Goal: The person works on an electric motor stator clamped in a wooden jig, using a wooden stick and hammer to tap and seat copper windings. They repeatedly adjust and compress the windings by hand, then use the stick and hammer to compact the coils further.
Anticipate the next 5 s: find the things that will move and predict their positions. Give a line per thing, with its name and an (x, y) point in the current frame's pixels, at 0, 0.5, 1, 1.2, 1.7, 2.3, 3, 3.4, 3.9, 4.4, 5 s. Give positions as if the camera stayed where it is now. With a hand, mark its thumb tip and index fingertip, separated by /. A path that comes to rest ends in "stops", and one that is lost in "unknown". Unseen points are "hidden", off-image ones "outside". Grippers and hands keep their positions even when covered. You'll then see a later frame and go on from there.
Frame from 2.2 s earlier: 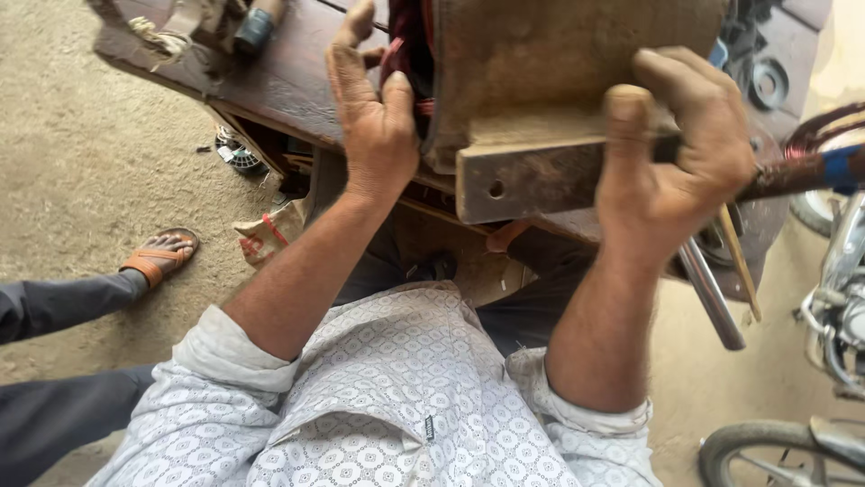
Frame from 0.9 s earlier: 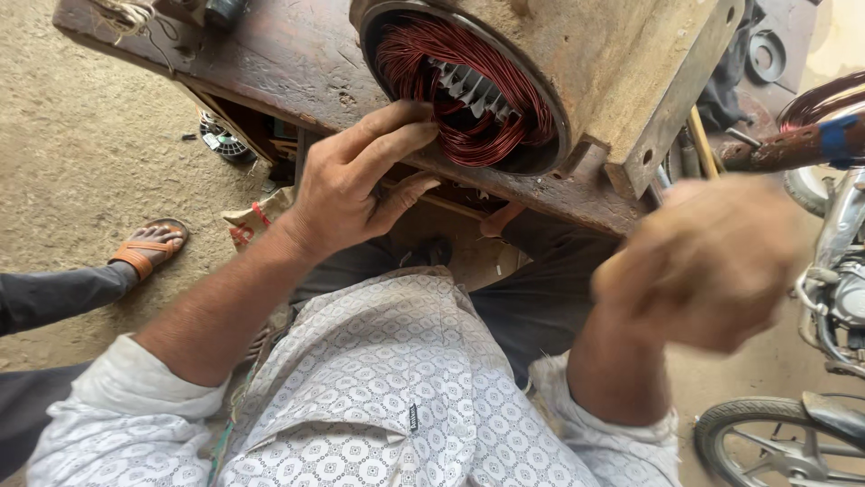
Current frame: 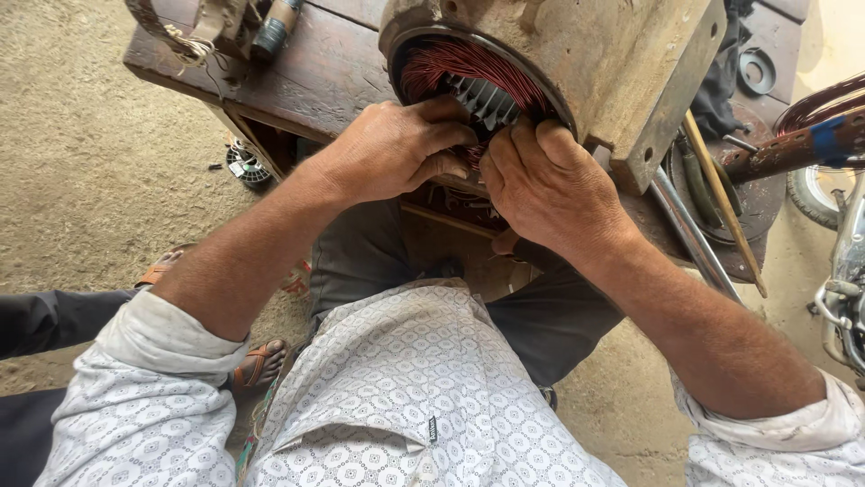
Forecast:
motor stator with copper windings: (547, 68) (546, 72) (549, 93) (551, 98) (563, 110) (556, 108) (553, 105) (562, 101) (577, 100) (580, 101) (561, 72)
left hand: (463, 171)/(468, 140) (453, 154)/(467, 137) (482, 179)/(483, 131) (480, 197)/(478, 107) (491, 170)/(456, 114) (504, 168)/(472, 117) (438, 152)/(400, 109) (460, 123)/(424, 82) (469, 135)/(440, 106) (477, 135)/(431, 90) (456, 210)/(442, 180)
right hand: (505, 166)/(522, 158) (491, 156)/(510, 162) (506, 170)/(519, 163) (507, 158)/(521, 166) (515, 158)/(519, 170) (516, 153)/(524, 170) (523, 183)/(619, 155) (512, 146)/(582, 137) (496, 197)/(548, 183) (511, 165)/(598, 137) (571, 268)/(582, 257)

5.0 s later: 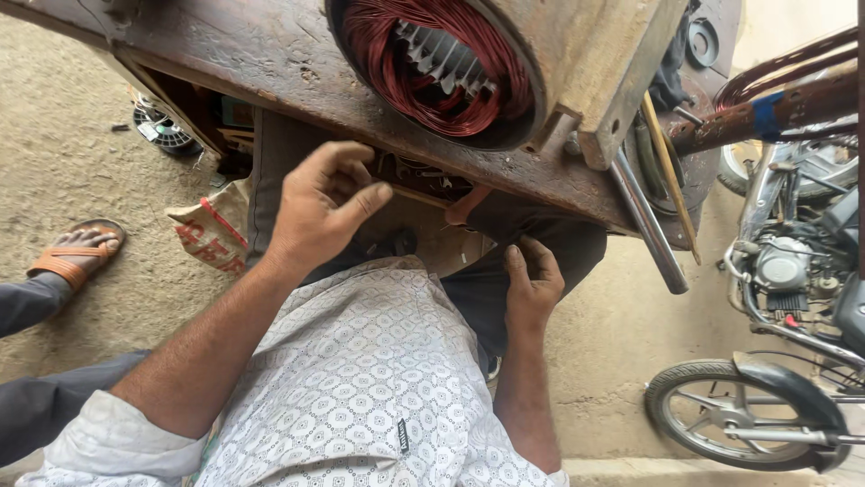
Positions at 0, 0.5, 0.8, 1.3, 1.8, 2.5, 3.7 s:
motor stator with copper windings: (507, 65) (507, 65) (507, 65) (487, 15) (479, 26) (464, 19) outside
left hand: (387, 191)/(370, 156) (356, 153)/(325, 108) (337, 7)/outside unknown
right hand: (511, 248)/(522, 235) (669, 146)/(681, 139) outside outside (363, 154)/(462, 59) (693, 45)/(664, 39) (424, 62)/outside

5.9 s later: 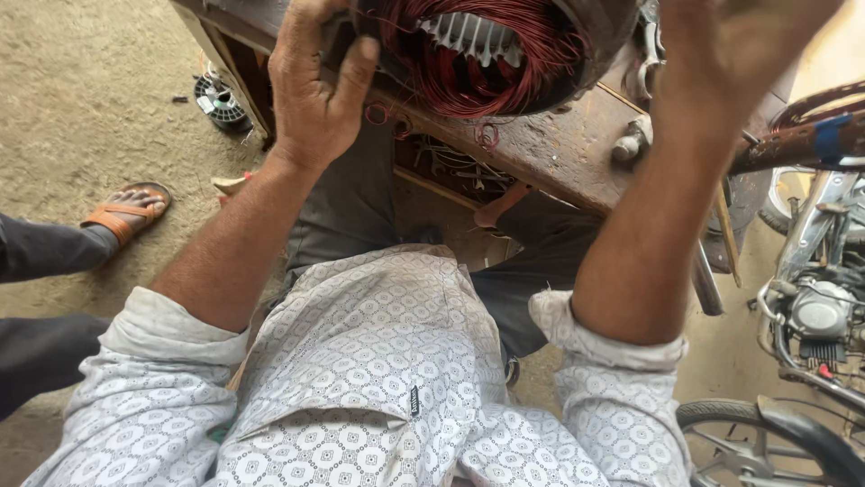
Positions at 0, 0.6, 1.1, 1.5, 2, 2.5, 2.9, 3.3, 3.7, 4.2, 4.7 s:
motor stator with copper windings: (493, 43) (492, 45) (488, 40) (488, 40) (489, 39) (488, 37) (485, 33) (501, 15) (494, 32) stops
left hand: (369, 44)/(355, 10) (372, 76)/outside (410, 129)/(394, 95) (426, 131)/(415, 75) (439, 111)/(448, 73) (431, 125)/(445, 84) (444, 101)/(445, 86) (449, 99)/(449, 74) (413, 123)/(404, 81) (437, 145)/(430, 92) (454, 140)/(462, 69)

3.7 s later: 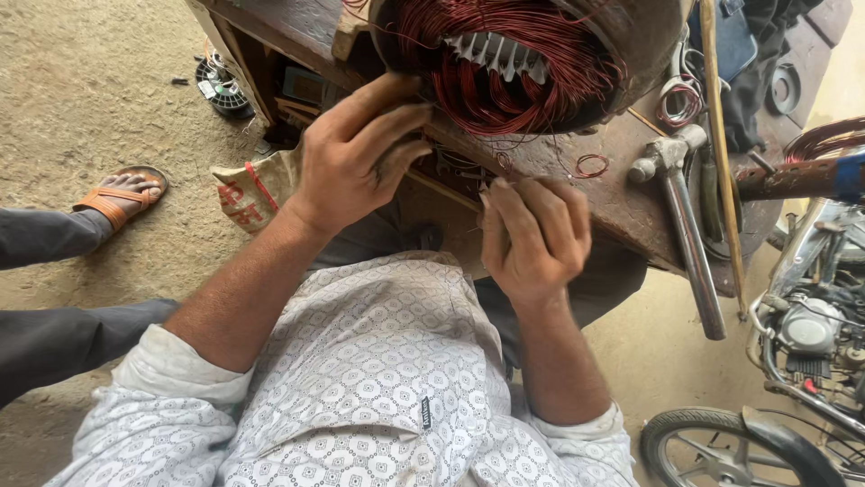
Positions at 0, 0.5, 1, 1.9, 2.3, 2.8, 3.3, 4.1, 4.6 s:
motor stator with copper windings: (520, 57) (520, 57) (523, 66) (525, 59) (519, 68) (510, 75) stops
left hand: (428, 145)/(423, 105) (452, 170)/(449, 120) (469, 165)/(484, 98) (465, 132)/(480, 83) (472, 150)/(479, 79) (416, 159)/(401, 134) (455, 167)/(447, 136) (449, 120)/(480, 82) (457, 120)/(474, 74)
right hand: (486, 187)/(497, 180) (496, 164)/(511, 151) (507, 132)/(506, 106) (464, 125)/(492, 114) (467, 126)/(491, 117) (496, 188)/(511, 189) (502, 153)/(514, 160) (501, 144)/(517, 133) (515, 143)/(532, 153)

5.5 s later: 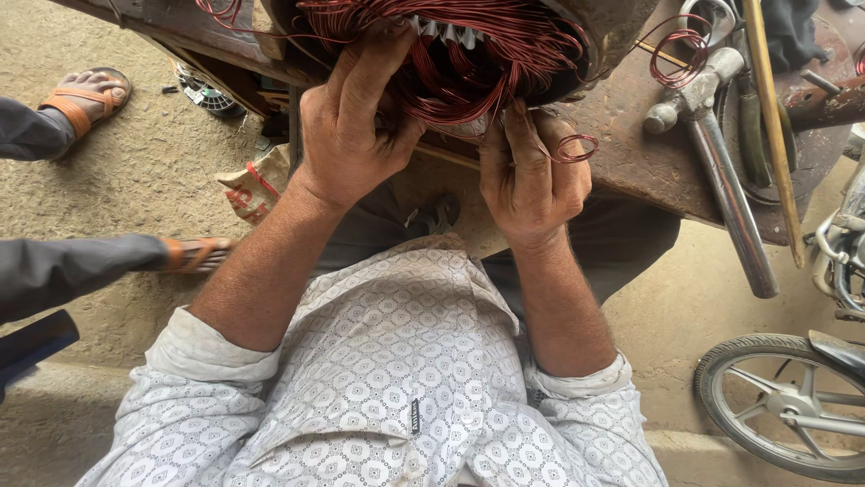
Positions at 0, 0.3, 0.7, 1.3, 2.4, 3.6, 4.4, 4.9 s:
motor stator with copper windings: (459, 43) (459, 48) (454, 49) (456, 60) (437, 43) (443, 29) (439, 38) (441, 36)
left hand: (422, 97)/(398, 37) (419, 92)/(402, 37) (418, 85)/(409, 34) (419, 89)/(407, 42) (419, 88)/(408, 43) (439, 104)/(418, 53) (440, 99)/(422, 52) (447, 132)/(433, 97)
right hand: (494, 115)/(515, 104) (493, 116)/(514, 106) (497, 115)/(516, 107) (517, 129)/(504, 109) (535, 93)/(578, 112) (455, 154)/(516, 106) (465, 168)/(509, 128) (461, 145)/(462, 123)

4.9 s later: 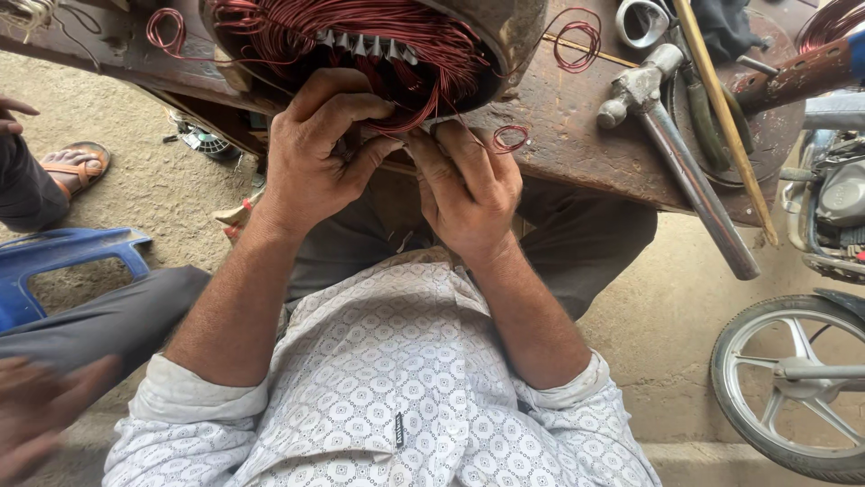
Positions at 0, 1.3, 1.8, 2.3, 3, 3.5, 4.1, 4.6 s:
motor stator with copper windings: (372, 47) (399, 20) outside (392, 28) (402, 28) (400, 19) (413, 11) (430, 12)
left hand: (404, 141)/(385, 109) (327, 135)/(324, 108) (350, 127)/(349, 119) (384, 123)/(381, 99) (384, 127)/(381, 91) (371, 131)/(352, 68) (368, 112)/(340, 36) (375, 105)/(349, 46)
right hand: (418, 152)/(412, 129) (395, 154)/(403, 146) (403, 155)/(415, 151) (412, 131)/(426, 110) (412, 128)/(423, 128) (419, 141)/(430, 132) (429, 123)/(403, 97) (412, 108)/(416, 110)

